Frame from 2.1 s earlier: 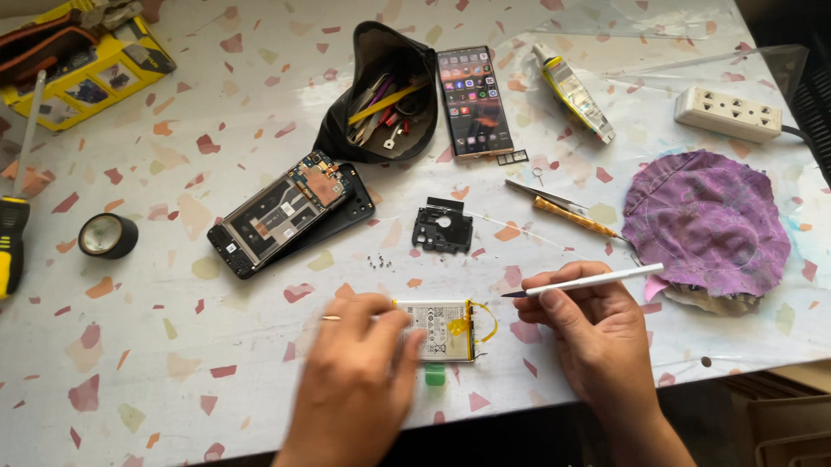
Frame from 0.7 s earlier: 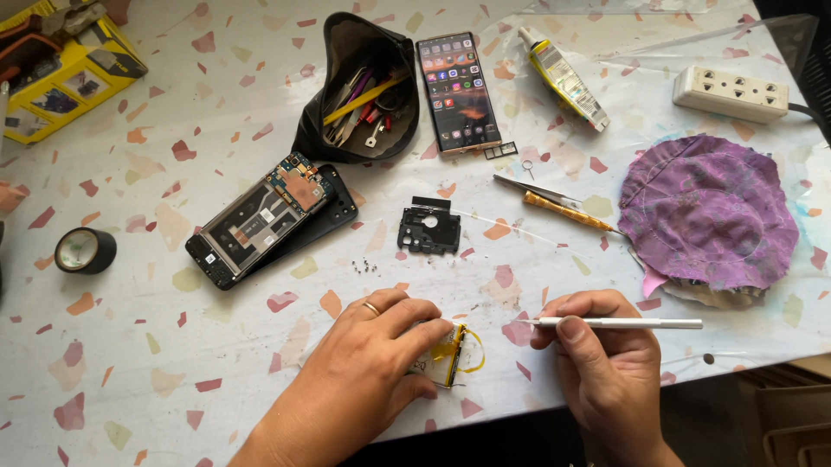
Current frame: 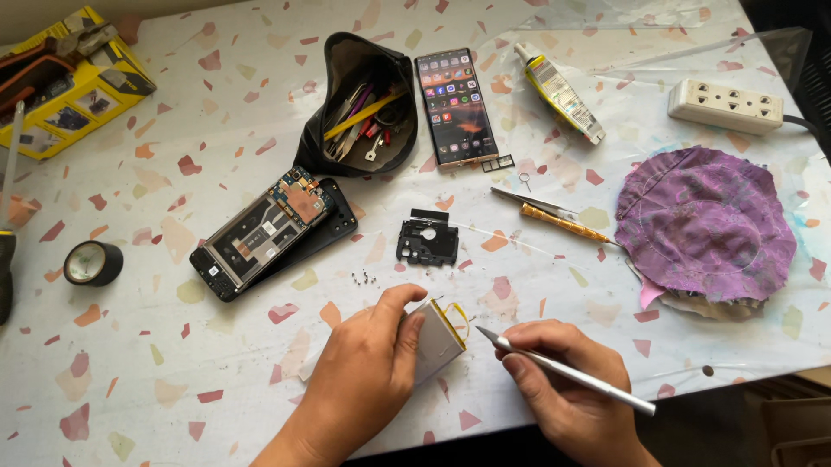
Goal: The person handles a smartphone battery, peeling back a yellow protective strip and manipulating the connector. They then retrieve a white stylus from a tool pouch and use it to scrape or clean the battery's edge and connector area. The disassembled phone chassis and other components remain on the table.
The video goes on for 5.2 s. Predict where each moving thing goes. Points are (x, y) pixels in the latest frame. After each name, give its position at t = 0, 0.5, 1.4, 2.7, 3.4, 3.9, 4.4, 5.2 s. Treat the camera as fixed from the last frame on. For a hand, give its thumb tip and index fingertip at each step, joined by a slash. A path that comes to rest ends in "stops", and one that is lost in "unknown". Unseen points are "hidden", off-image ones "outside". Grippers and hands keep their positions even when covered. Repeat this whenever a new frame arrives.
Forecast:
silver smartphone battery: (428, 342) (417, 353) (424, 363) (462, 352) (497, 349) stops
silver craft knife: (569, 372) (575, 384) (553, 371) (580, 354) (575, 341) (612, 405) (580, 401) (577, 404)
yellow tape strip: (456, 318) (446, 312) (444, 307) (483, 349) (499, 325) (507, 334) (504, 328) (507, 326)
left hand: (419, 322)/(420, 296) (419, 330)/(419, 310) (427, 338)/(416, 334) (445, 406)/(460, 356) (491, 330)/(489, 341) stops
right hand: (512, 361)/(513, 340) (511, 367)/(508, 343) (491, 350)/(491, 329) (520, 342)/(520, 310) (515, 330)/(515, 296) (551, 372)/(552, 350) (522, 358)/(519, 342) (520, 351)/(517, 345)

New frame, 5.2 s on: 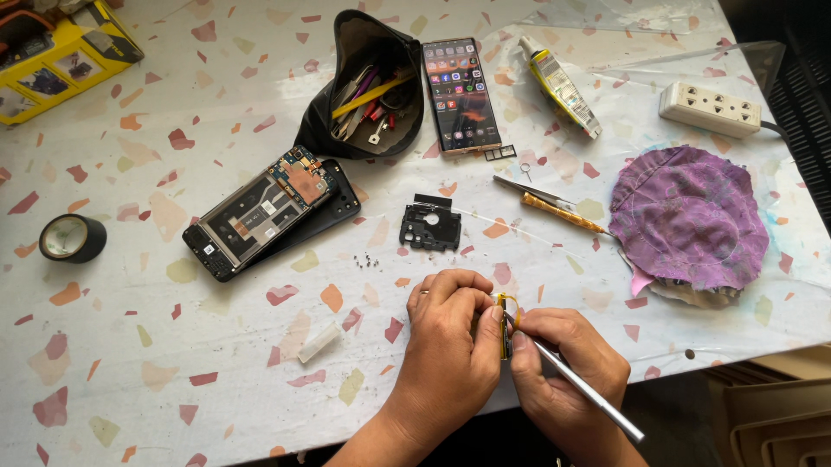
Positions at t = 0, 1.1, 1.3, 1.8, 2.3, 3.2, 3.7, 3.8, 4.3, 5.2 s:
silver smartphone battery: (500, 328) (498, 329) (499, 328) (498, 329) (498, 327) (491, 317) (488, 317) (488, 316) (485, 329) (485, 334)
silver craft knife: (578, 381) (585, 380) (593, 382) (576, 390) (590, 387) (559, 353) (558, 348) (558, 348) (560, 357) (616, 341)
yellow tape strip: (510, 309) (511, 308) (510, 307) (510, 308) (512, 308) (494, 280) (485, 283) (487, 285) (478, 284) (469, 308)
left hand: (494, 312)/(494, 318) (491, 313)/(492, 313) (491, 313)/(492, 313) (492, 313)/(492, 314) (492, 312)/(493, 312) (471, 288)/(473, 289) (462, 289)/(464, 281) (462, 286)/(464, 280) (458, 270)/(453, 268) (482, 322)/(473, 266)
right hand: (522, 332)/(520, 326) (528, 337)/(521, 331) (532, 333)/(525, 330) (525, 335)/(517, 334) (533, 339)/(523, 334) (510, 313)/(529, 291) (512, 310)/(535, 290) (513, 310)/(535, 289) (510, 315)/(524, 297) (557, 293)/(545, 284)

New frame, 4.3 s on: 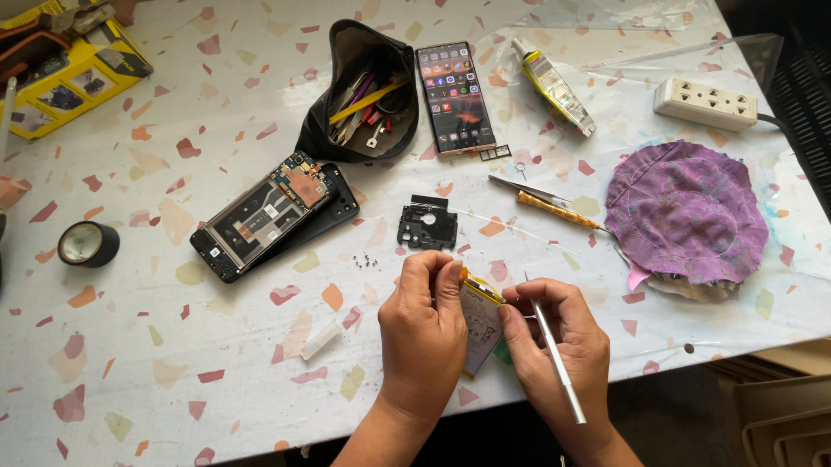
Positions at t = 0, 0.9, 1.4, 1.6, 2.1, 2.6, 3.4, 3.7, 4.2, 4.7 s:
silver smartphone battery: (479, 324) (479, 330) (484, 340) (491, 350) (437, 364) (435, 358) (490, 359) (494, 358) (484, 352) (466, 322)
silver craft knife: (554, 352) (609, 335) (606, 329) (614, 324) (595, 350) (587, 313) (579, 355) (578, 346) (602, 340) (689, 292)
yellow tape strip: (473, 280) (464, 304) (473, 311) (494, 331) (470, 317) (439, 285) (501, 309) (507, 325) (518, 304) (586, 250)
left hand: (451, 267)/(447, 265) (476, 318)/(467, 264) (479, 321)/(479, 279) (469, 328)/(487, 280) (444, 326)/(476, 291) (448, 319)/(458, 305) (483, 322)/(486, 302) (485, 327)/(492, 309) (477, 319)/(486, 301) (455, 297)/(455, 275)
right hand: (505, 311)/(518, 293) (550, 288)/(538, 279) (515, 310)/(513, 308) (513, 335)/(521, 336) (493, 311)/(494, 304) (519, 271)/(504, 264) (507, 325)/(505, 323) (510, 319)/(505, 326) (536, 301)/(520, 291) (587, 261)/(605, 254)

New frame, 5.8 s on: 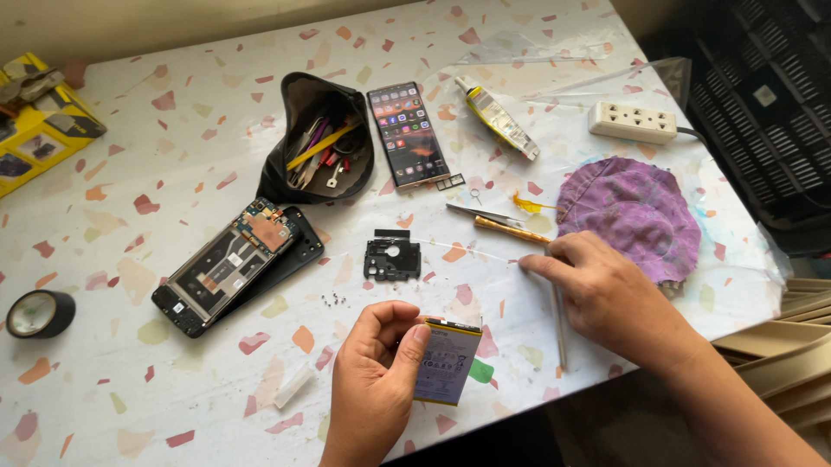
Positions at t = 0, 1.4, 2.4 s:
silver smartphone battery: (443, 362) (449, 378) (450, 383)
silver craft knife: (560, 318) (536, 274) (536, 274)
left hand: (423, 331)/(419, 317) (437, 338)/(432, 324) (436, 337)/(436, 318)
right hand: (567, 277)/(527, 263) (468, 325)/(468, 332) (469, 327)/(467, 346)

